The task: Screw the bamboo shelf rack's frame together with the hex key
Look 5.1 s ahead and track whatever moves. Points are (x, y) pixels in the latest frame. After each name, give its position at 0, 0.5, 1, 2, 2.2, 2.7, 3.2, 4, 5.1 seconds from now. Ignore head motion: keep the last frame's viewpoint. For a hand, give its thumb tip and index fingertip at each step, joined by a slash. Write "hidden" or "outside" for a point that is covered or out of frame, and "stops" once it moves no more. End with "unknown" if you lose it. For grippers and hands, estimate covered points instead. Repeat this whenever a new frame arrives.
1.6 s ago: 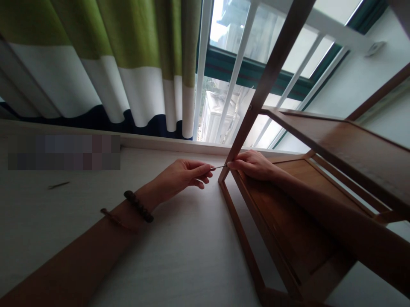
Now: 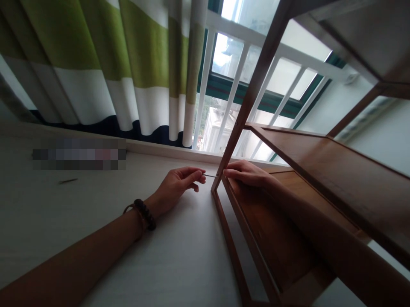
small metal hex key: (209, 176) (208, 170) (208, 170) (209, 170) (207, 169) (209, 175) (209, 186) (204, 181) (208, 169)
left hand: (203, 174)/(206, 173) (202, 169)/(204, 169) (203, 169)/(204, 168) (201, 167)/(204, 168) (200, 167)/(202, 176) (205, 177)/(205, 184) (202, 173)/(199, 181) (201, 180)/(200, 180) (202, 170)/(204, 171)

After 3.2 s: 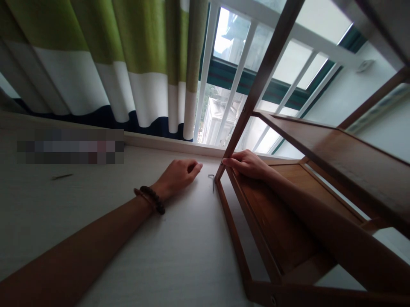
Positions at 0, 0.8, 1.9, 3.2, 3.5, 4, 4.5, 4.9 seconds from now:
small metal hex key: (213, 181) (208, 175) (213, 163) stops
left hand: (206, 167)/(202, 175) (204, 174)/(203, 174) (206, 164)/(208, 165) (209, 167)/(209, 170) (209, 166)/(211, 170) (210, 167)/(210, 175) (209, 167)/(211, 168) (208, 162)/(213, 168)

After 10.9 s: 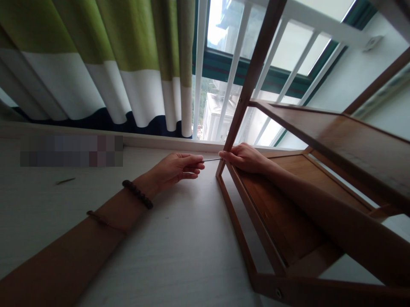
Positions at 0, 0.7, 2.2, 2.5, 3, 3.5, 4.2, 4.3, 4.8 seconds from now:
left hand: (204, 159)/(203, 164) (205, 157)/(205, 163) (207, 155)/(207, 157) (207, 157)/(208, 159) (206, 157)/(208, 159) (205, 157)/(206, 157) (204, 159)/(203, 157) (205, 159)/(204, 154) (203, 156)/(206, 160)

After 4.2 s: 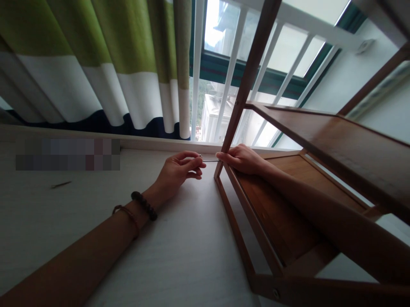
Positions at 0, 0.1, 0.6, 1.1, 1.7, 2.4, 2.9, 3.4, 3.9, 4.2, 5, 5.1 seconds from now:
left hand: (202, 161)/(201, 159) (202, 161)/(202, 156) (201, 158)/(204, 162) (206, 167)/(207, 164) (203, 160)/(205, 157) (204, 167)/(206, 164) (202, 157)/(209, 161) (206, 169)/(207, 170) (205, 164)/(208, 169) (202, 161)/(207, 164) (201, 159)/(200, 169) (201, 160)/(203, 169)

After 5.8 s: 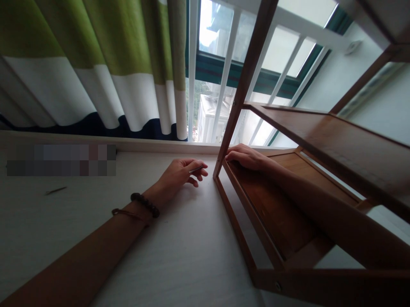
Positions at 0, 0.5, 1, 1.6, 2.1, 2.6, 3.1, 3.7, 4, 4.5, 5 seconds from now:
small metal hex key: (201, 165) (198, 154) (208, 160) stops
left hand: (205, 162)/(207, 169) (201, 156)/(199, 157) (201, 158)/(202, 159) (203, 159)/(203, 160) (204, 161)/(202, 160) (202, 157)/(204, 160) (200, 161)/(202, 164) (204, 171)/(205, 172) (200, 173)/(203, 168) (204, 165)/(206, 165) (206, 164)/(206, 165)

